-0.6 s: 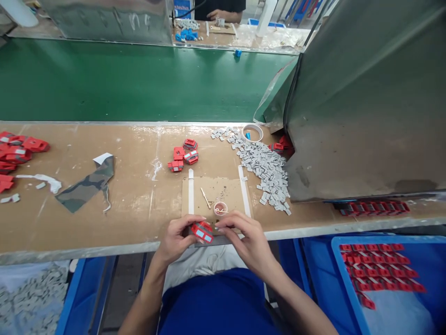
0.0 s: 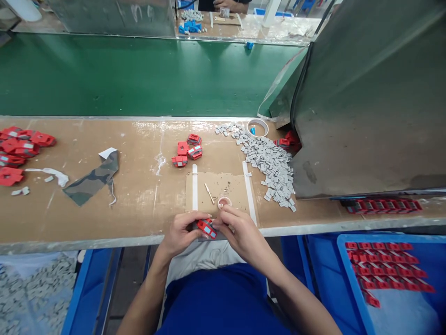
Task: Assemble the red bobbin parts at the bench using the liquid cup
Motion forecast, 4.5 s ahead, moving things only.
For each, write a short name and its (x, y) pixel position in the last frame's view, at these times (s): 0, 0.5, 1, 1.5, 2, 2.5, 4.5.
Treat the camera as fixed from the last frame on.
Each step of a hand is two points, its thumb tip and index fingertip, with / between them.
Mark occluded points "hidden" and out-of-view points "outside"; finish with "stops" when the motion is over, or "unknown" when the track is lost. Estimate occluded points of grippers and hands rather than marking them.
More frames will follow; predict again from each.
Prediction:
red bobbin with gray inserts: (207, 228) (207, 229) (209, 234) (209, 242) (215, 235) (224, 236) (376, 199)
left hand: (209, 232)/(210, 220) (211, 234)/(211, 221) (213, 236)/(215, 226) (212, 243)/(217, 238) (213, 248)/(215, 235) (216, 239)/(218, 240) (189, 156)/(194, 141)
right hand: (215, 222)/(218, 234) (215, 223)/(214, 233) (216, 229)/(214, 234) (212, 235)/(218, 244) (214, 242)/(214, 225) (222, 242)/(222, 231) (373, 201)/(370, 199)

